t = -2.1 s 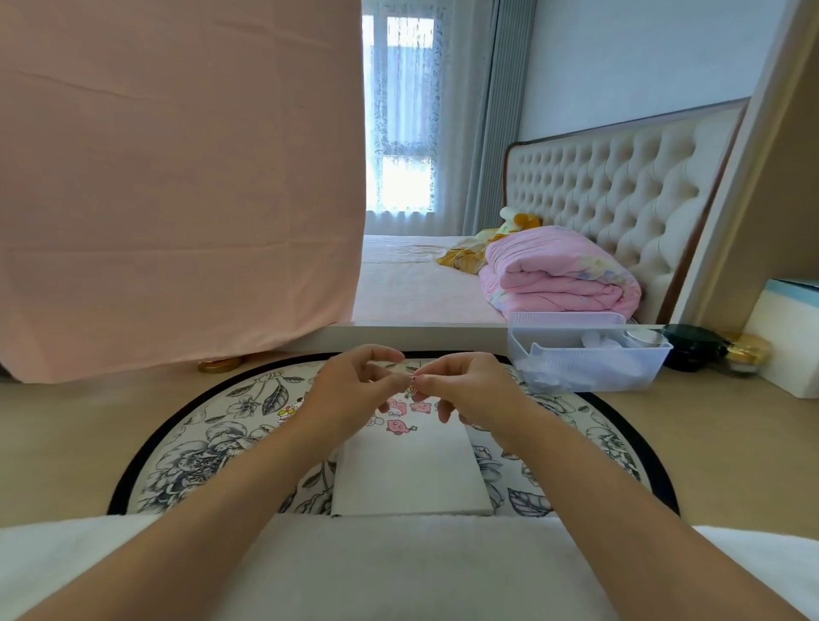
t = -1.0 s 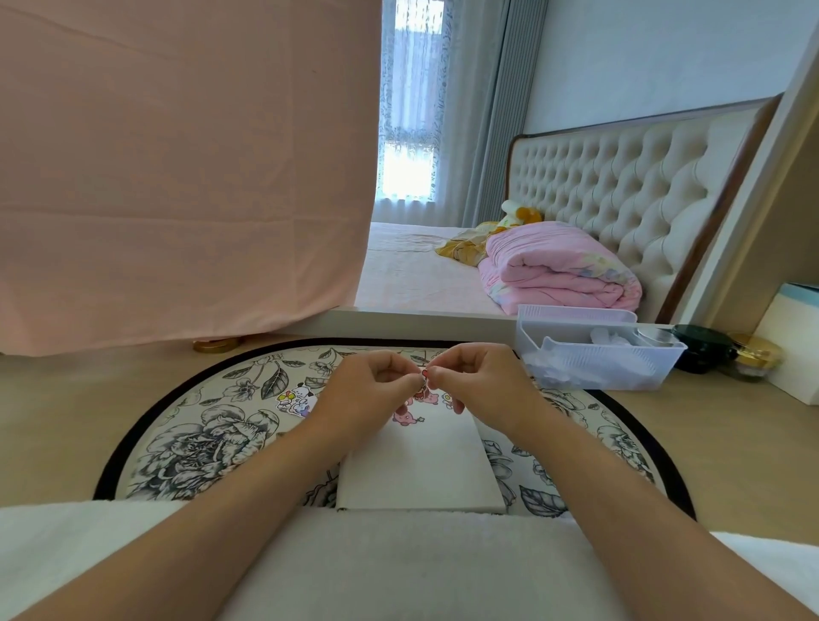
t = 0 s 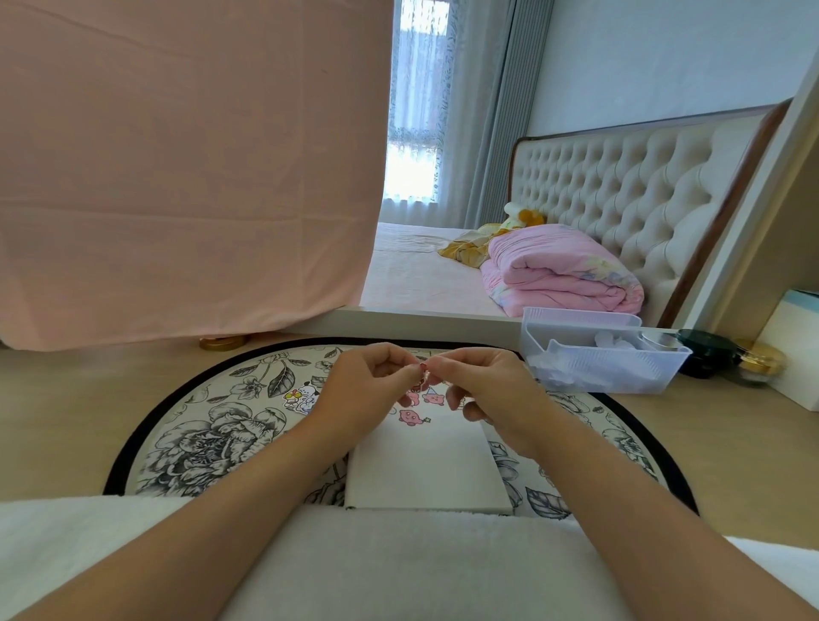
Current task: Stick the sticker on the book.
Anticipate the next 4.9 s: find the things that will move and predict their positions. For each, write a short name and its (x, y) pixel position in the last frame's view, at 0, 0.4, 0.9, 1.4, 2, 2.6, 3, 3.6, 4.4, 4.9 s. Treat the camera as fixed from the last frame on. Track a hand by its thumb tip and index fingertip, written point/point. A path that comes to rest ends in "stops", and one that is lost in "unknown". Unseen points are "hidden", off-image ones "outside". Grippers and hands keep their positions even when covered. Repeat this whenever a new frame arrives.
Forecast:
small pink cartoon sticker: (424, 374) (423, 375) (421, 377) (423, 380) (420, 368) (420, 368) (421, 369) (421, 367) (499, 326) (514, 345)
white sticker backing paper: hidden hidden hidden hidden hidden hidden hidden hidden (513, 324) (556, 347)
left hand: (416, 369)/(421, 373) (418, 373)/(421, 377) (412, 375)/(418, 380) (414, 380)/(422, 384) (418, 366)/(408, 364) (417, 364)/(418, 372) (418, 365)/(422, 376) (417, 363)/(419, 373) (486, 335)/(487, 344) (500, 348)/(509, 362)
right hand: (431, 362)/(426, 372) (427, 367)/(426, 382) (427, 370)/(424, 381) (428, 373)/(425, 389) (433, 364)/(427, 382) (426, 363)/(417, 374) (430, 364)/(422, 376) (426, 362)/(422, 369) (527, 318)/(524, 328) (563, 328)/(560, 323)

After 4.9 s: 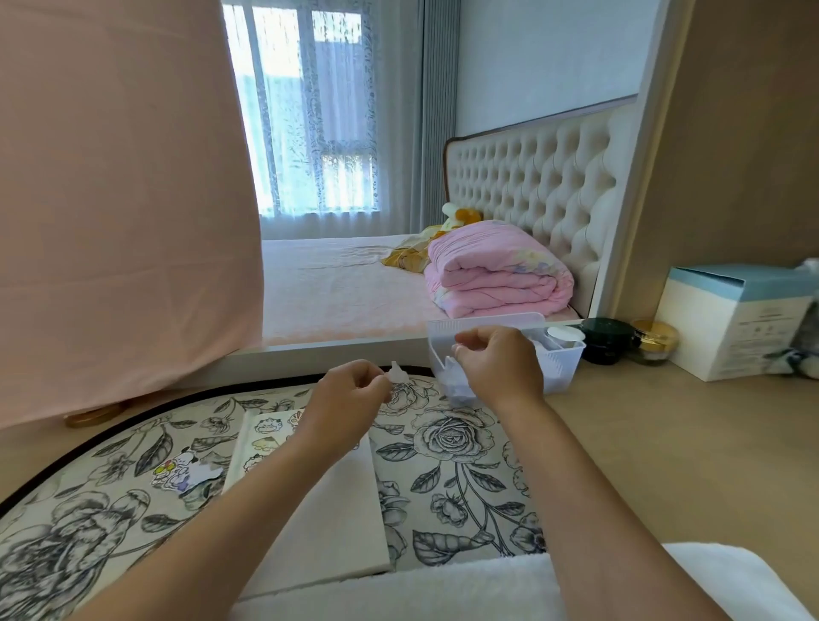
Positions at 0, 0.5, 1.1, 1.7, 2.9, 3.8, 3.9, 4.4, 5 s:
small pink cartoon sticker: (397, 374) (314, 402) (299, 403) (297, 421) (329, 461) stops
left hand: (385, 379)/(394, 393) (303, 409)/(315, 421) (285, 414)/(291, 411) (295, 423)/(294, 433) (309, 460)/(318, 432) (305, 467)/(329, 458) (306, 467)/(330, 457) (306, 484)/(337, 474) (319, 505)/(344, 475)
right hand: (454, 344)/(453, 338) (313, 411)/(316, 401) (301, 407)/(301, 415) (300, 415)/(307, 417) (331, 452)/(349, 470) (336, 454)/(334, 433) (344, 466)/(327, 450) (348, 478)/(322, 445) (344, 492)/(324, 453)

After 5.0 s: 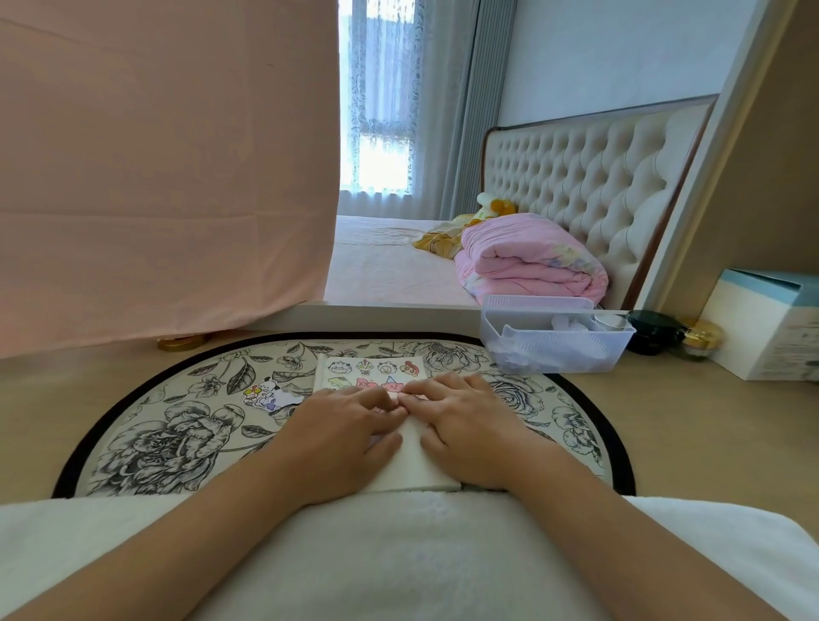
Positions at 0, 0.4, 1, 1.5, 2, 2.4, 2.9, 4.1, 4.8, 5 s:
white cartoon sticker: hidden hidden hidden hidden hidden hidden (271, 398) (318, 365) (364, 390) (361, 390)
left hand: (401, 431)/(413, 414) (402, 430)/(409, 407) (405, 429)/(403, 392) (404, 427)/(404, 393) (376, 397)/(386, 370) (260, 372)/(277, 359) (262, 385)/(276, 371) (303, 369)/(308, 369) (359, 390)/(361, 386) (362, 378)/(362, 381)
right hand: (424, 423)/(394, 395) (423, 425)/(402, 402) (416, 423)/(397, 392) (423, 432)/(392, 405) (414, 414)/(396, 397) (306, 381)/(298, 375) (268, 395)/(279, 394) (333, 355)/(329, 365) (376, 381)/(370, 392) (370, 377)/(364, 384)

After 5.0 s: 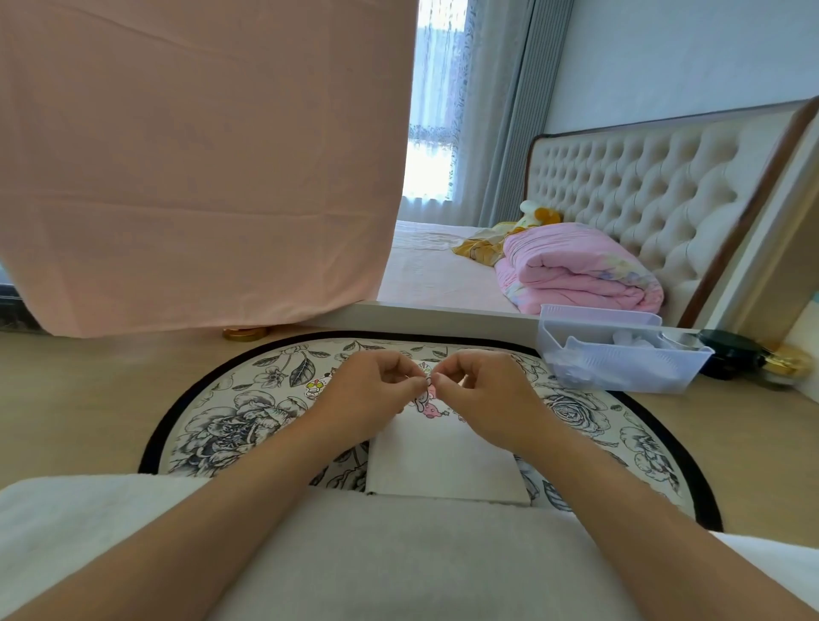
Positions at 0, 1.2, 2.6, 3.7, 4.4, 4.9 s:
white cartoon sticker: (426, 392) (424, 384) (424, 390) (423, 379) (424, 372) (428, 366)
left hand: (427, 379)/(428, 383) (426, 373)/(425, 380) (422, 386)/(423, 395) (423, 373)/(423, 385) (417, 369)/(423, 380) (417, 364)/(430, 368)
right hand: (434, 379)/(429, 386) (428, 373)/(427, 381) (430, 383)/(427, 399) (426, 372)/(422, 378) (430, 366)/(423, 377) (436, 356)/(431, 363)

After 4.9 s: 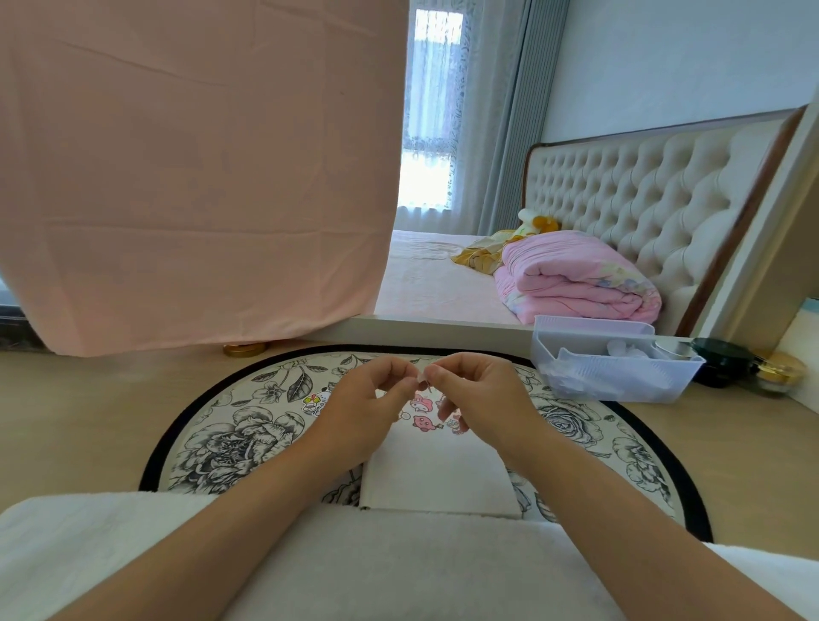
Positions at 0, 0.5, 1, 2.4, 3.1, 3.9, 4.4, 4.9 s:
white cartoon sticker: (421, 380) (486, 346) (525, 349) (456, 344) (449, 371) (462, 377) (475, 423) (476, 425)
left hand: (410, 379)/(423, 383) (484, 344)/(482, 352) (509, 346)/(514, 356) (421, 340)/(448, 371) (440, 360)/(439, 367) (451, 369)/(455, 368) (466, 429)/(461, 402) (466, 428)/(463, 400)
right hand: (429, 370)/(423, 377) (489, 336)/(485, 344) (588, 329)/(584, 334) (455, 356)/(459, 351) (460, 367)/(450, 360) (467, 365)/(468, 376) (474, 416)/(499, 436) (478, 419)/(494, 438)

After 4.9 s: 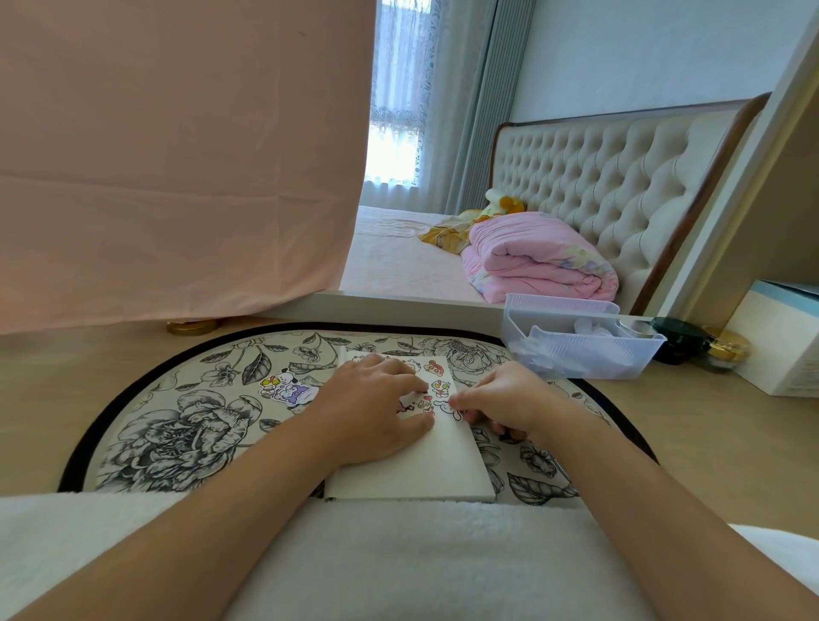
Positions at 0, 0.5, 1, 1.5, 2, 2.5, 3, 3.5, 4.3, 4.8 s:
purple cartoon sticker: (294, 394) (294, 394) (294, 394) (294, 394) (294, 394) (294, 394) (294, 394) (294, 394) (302, 378) (306, 370)
left hand: (437, 409)/(434, 380) (435, 407)/(448, 401) (435, 409)/(452, 406) (441, 413)/(445, 394) (439, 416)/(447, 413) (439, 417)/(452, 410) (428, 403)/(426, 392) (264, 387)/(277, 364) (273, 390)/(273, 366) (276, 379)/(290, 359)
right hand: (449, 400)/(465, 419) (446, 404)/(456, 407) (456, 425)/(438, 390) (455, 438)/(448, 401) (446, 421)/(442, 387) (455, 437)/(455, 422) (445, 407)/(436, 385) (303, 381)/(294, 369) (291, 386)/(289, 378) (302, 367)/(303, 349)

